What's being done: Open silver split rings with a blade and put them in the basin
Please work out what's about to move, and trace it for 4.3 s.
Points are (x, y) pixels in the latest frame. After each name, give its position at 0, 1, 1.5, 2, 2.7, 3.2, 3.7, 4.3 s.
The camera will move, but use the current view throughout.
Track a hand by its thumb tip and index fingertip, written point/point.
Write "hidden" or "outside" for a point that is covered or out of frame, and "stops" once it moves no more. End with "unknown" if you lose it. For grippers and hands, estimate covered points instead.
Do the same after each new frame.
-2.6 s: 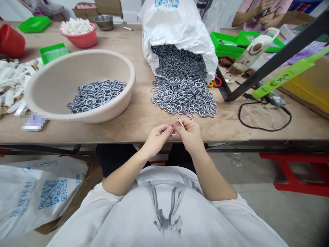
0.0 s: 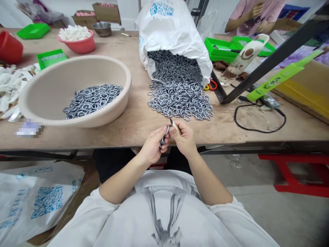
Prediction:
small blade with cream handle: (175, 126) (169, 134) (185, 122) (188, 119) (176, 123) (171, 128) (177, 128) (169, 134)
bunch of silver split rings: (164, 136) (162, 134) (159, 131) hidden hidden hidden hidden hidden
left hand: (170, 126)/(167, 136) (168, 128)/(163, 137) (164, 123)/(159, 135) (105, 89)/(106, 90) (170, 126)/(166, 130) (169, 131)/(166, 128) (167, 126)/(166, 135) (165, 126)/(162, 136)
right hand: (170, 128)/(168, 128) (169, 131)/(175, 140) (176, 120)/(178, 125) (184, 119)/(183, 121) (169, 122)/(169, 127) (164, 131)/(161, 128) (171, 125)/(167, 126) (166, 134)/(173, 142)

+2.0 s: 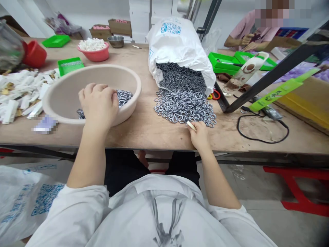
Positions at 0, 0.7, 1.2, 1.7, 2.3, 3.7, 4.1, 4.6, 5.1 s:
small blade with cream handle: (191, 126) (181, 128) (176, 132) (182, 132) (173, 138) (176, 131) (173, 138) (181, 125) (180, 127)
bunch of silver split rings: hidden (173, 132) (170, 137) (171, 135) (169, 134) (171, 131) (168, 134) (169, 143) (159, 136)
left hand: (119, 94)/(119, 95) (175, 130)/(171, 134) (175, 134)/(171, 132) (173, 130)/(170, 139) (171, 130)/(167, 139) (173, 128)/(170, 137) (170, 128)/(165, 137) (172, 135)/(167, 145) (162, 125)/(162, 131)
right hand: (188, 125)/(186, 127) (175, 127)/(174, 131) (170, 135)/(166, 132) (176, 130)/(172, 130) (171, 137)/(177, 146) (171, 132)/(170, 131) (169, 139)/(173, 145) (178, 126)/(181, 134) (171, 129)/(173, 133)

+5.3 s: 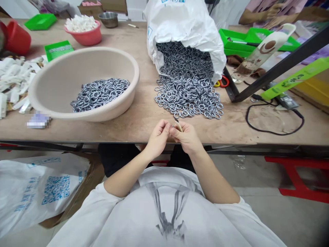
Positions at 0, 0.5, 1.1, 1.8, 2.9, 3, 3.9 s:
small blade with cream handle: (178, 125) (173, 134) (181, 114) (180, 122) (188, 114) (186, 113) (187, 118)
bunch of silver split rings: (162, 130) (166, 129) (167, 136) (168, 136) (163, 135) (163, 133) (167, 128)
left hand: (173, 123)/(170, 131) (168, 120)/(165, 130) (171, 128)/(165, 138) (177, 128)/(173, 137) (172, 126)/(166, 135) (170, 126)/(169, 129) (176, 125)/(175, 130)
right hand: (168, 130)/(174, 133) (167, 137)/(179, 142) (174, 116)/(179, 120) (173, 125)/(172, 127) (181, 115)/(186, 117) (182, 115)/(185, 115) (178, 120)/(179, 125)

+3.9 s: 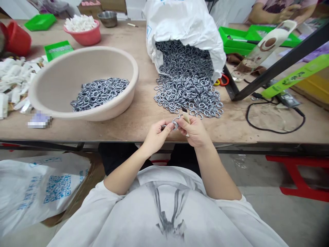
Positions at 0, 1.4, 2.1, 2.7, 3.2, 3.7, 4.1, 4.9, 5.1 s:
small blade with cream handle: (186, 117) (174, 123) (182, 115) (182, 121) (174, 133) (173, 133) (184, 116) (183, 119) (184, 123)
bunch of silver split rings: (167, 127) (163, 134) (160, 135) (166, 132) (164, 135) (164, 135) (152, 114) hidden hidden
left hand: (175, 124)/(174, 129) (172, 125)/(165, 134) (168, 119)/(163, 128) (172, 123)/(171, 127) (169, 128)/(168, 132) (169, 129)/(167, 133) (157, 113)/(154, 119) (175, 123)/(170, 133) (172, 123)/(170, 134)
right hand: (177, 118)/(178, 124) (172, 123)/(175, 132) (175, 118)/(175, 124) (174, 122)/(171, 122) (170, 136)/(174, 138) (168, 137)/(171, 140) (180, 119)/(183, 118) (177, 120)/(176, 126) (174, 124)/(175, 128)

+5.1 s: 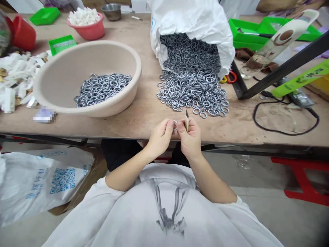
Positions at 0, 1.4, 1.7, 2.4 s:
small blade with cream handle: (187, 121) (185, 113) (207, 122) (227, 128)
silver split ring: (175, 126) hidden hidden (143, 185)
right hand: (177, 122)/(178, 126) (185, 113)/(186, 123) (215, 109)/(209, 117) (256, 107)/(238, 118)

